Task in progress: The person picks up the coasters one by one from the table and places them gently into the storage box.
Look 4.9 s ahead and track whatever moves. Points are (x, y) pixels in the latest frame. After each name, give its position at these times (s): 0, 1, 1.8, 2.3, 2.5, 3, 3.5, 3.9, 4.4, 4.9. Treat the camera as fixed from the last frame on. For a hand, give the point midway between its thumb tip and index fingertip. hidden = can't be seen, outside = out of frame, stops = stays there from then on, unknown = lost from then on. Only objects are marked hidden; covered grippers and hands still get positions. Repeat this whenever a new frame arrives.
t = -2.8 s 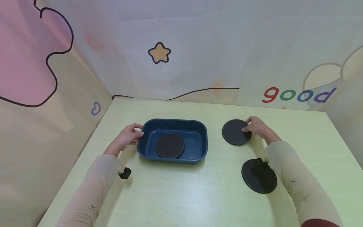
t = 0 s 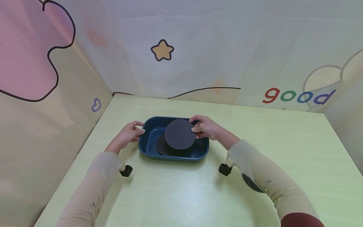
round black coaster: (180, 134) (170, 142) stops
right hand: (191, 125) (182, 133) (183, 135) (183, 134) (184, 133) (191, 132) (201, 133) (211, 134) (220, 136) (232, 137)

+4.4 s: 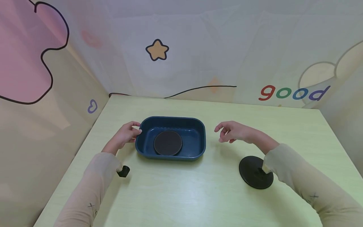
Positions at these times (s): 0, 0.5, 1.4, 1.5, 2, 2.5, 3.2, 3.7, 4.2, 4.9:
round black coaster: (256, 172) (256, 172) (256, 172) (256, 172) (256, 172) (256, 172) (256, 173) (256, 173) (257, 172) (253, 162)
right hand: (216, 135) (228, 135) (246, 144) (247, 145) (252, 151) (252, 156) (253, 158) (254, 157) (253, 154) (254, 146)

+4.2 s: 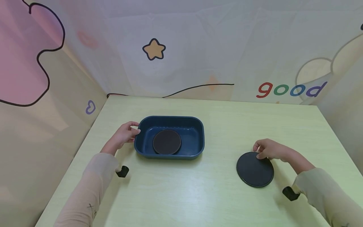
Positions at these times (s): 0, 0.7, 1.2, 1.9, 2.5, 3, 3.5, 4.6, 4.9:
round black coaster: (255, 170) (251, 159) (237, 142) (210, 129) (189, 128) (173, 134) (167, 138) stops
right hand: (252, 152) (252, 143) (243, 129) (220, 119) (201, 119) (186, 125) (179, 129) (179, 133) (179, 133)

